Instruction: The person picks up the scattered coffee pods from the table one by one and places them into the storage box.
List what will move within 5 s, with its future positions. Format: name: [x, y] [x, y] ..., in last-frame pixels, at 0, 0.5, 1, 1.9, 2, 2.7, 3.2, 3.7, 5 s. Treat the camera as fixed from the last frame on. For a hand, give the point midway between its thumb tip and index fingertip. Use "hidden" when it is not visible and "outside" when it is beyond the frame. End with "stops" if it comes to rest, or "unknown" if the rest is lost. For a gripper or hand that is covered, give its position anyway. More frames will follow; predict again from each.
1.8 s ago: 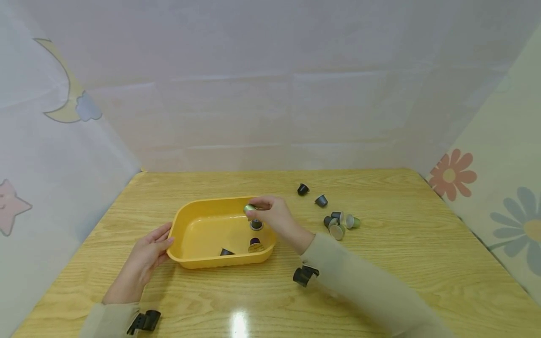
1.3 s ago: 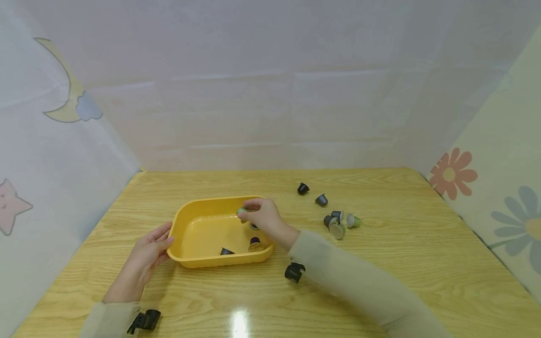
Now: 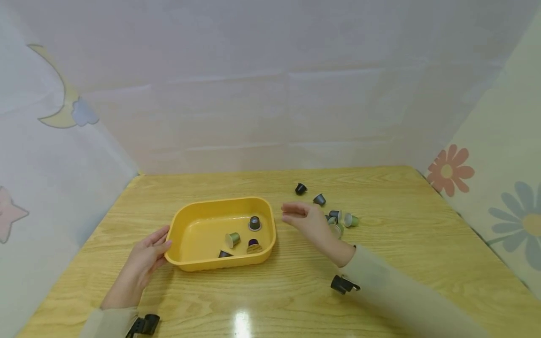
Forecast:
right hand: [288, 212] [307, 211] [326, 208] [351, 205] [354, 205] [359, 215] [358, 216] [355, 218] [350, 210]

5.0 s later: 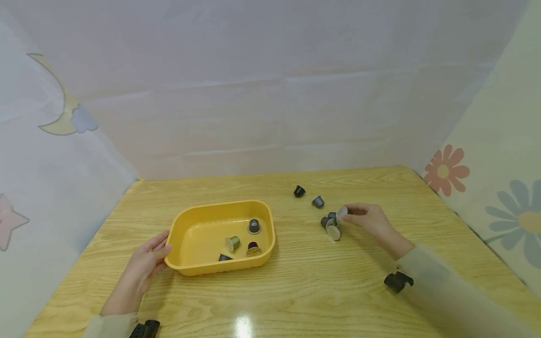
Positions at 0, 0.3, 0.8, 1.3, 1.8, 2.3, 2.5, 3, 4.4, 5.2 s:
green coffee pod: [344, 213] [337, 210] [327, 206] [318, 203] [306, 203] [294, 203] [289, 202] [277, 202] [249, 209] [237, 225]
right hand: [349, 211] [343, 208] [333, 205] [324, 202] [313, 201] [301, 201] [296, 201] [284, 200] [253, 206] unknown

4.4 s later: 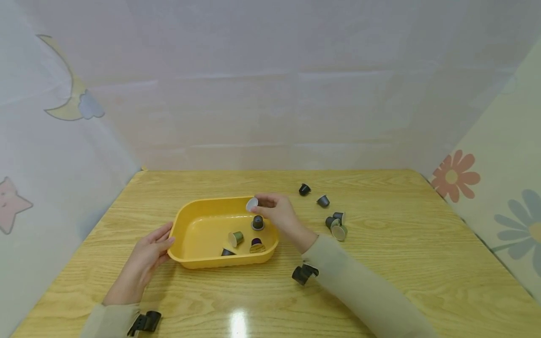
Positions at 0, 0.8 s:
green coffee pod: [253, 205] [240, 220]

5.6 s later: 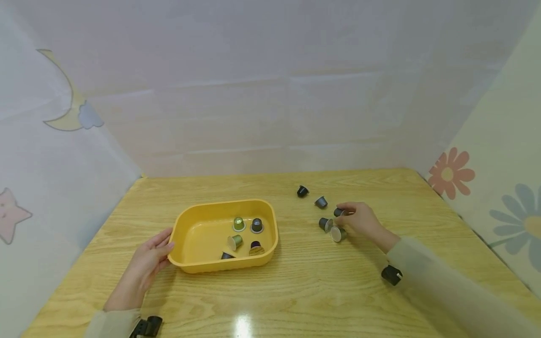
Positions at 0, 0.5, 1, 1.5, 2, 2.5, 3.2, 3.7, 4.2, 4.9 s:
dark blue-grey coffee pod: [340, 212] [335, 204] [324, 206] [310, 207] [297, 207] [285, 207] [263, 207] [245, 210] [234, 217] [219, 227]
right hand: [342, 214] [339, 204] [328, 206] [315, 207] [302, 207] [290, 207] [267, 208] [247, 212] [236, 220] [220, 228]

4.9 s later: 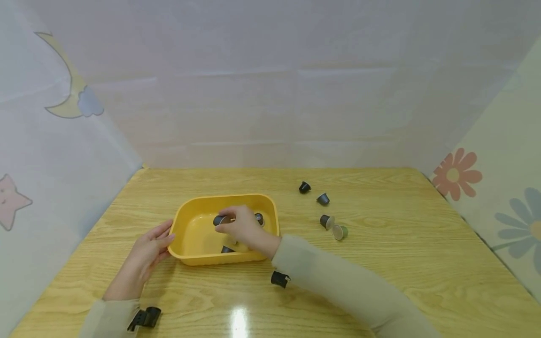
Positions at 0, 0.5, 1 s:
dark blue-grey coffee pod: [220, 221] [211, 248] [211, 248]

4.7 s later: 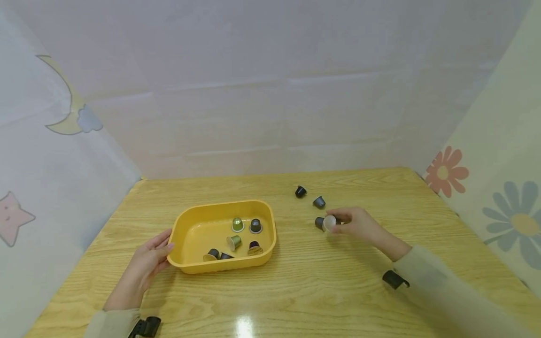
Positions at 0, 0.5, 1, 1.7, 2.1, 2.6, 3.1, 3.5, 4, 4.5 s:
green coffee pod: [330, 223] [317, 216] [302, 209] [285, 207] [275, 208] [265, 206] [247, 208] [229, 214] [224, 223] [222, 232]
right hand: [333, 223] [319, 213] [305, 207] [289, 206] [279, 207] [267, 205] [249, 206] [229, 213] [224, 218] unknown

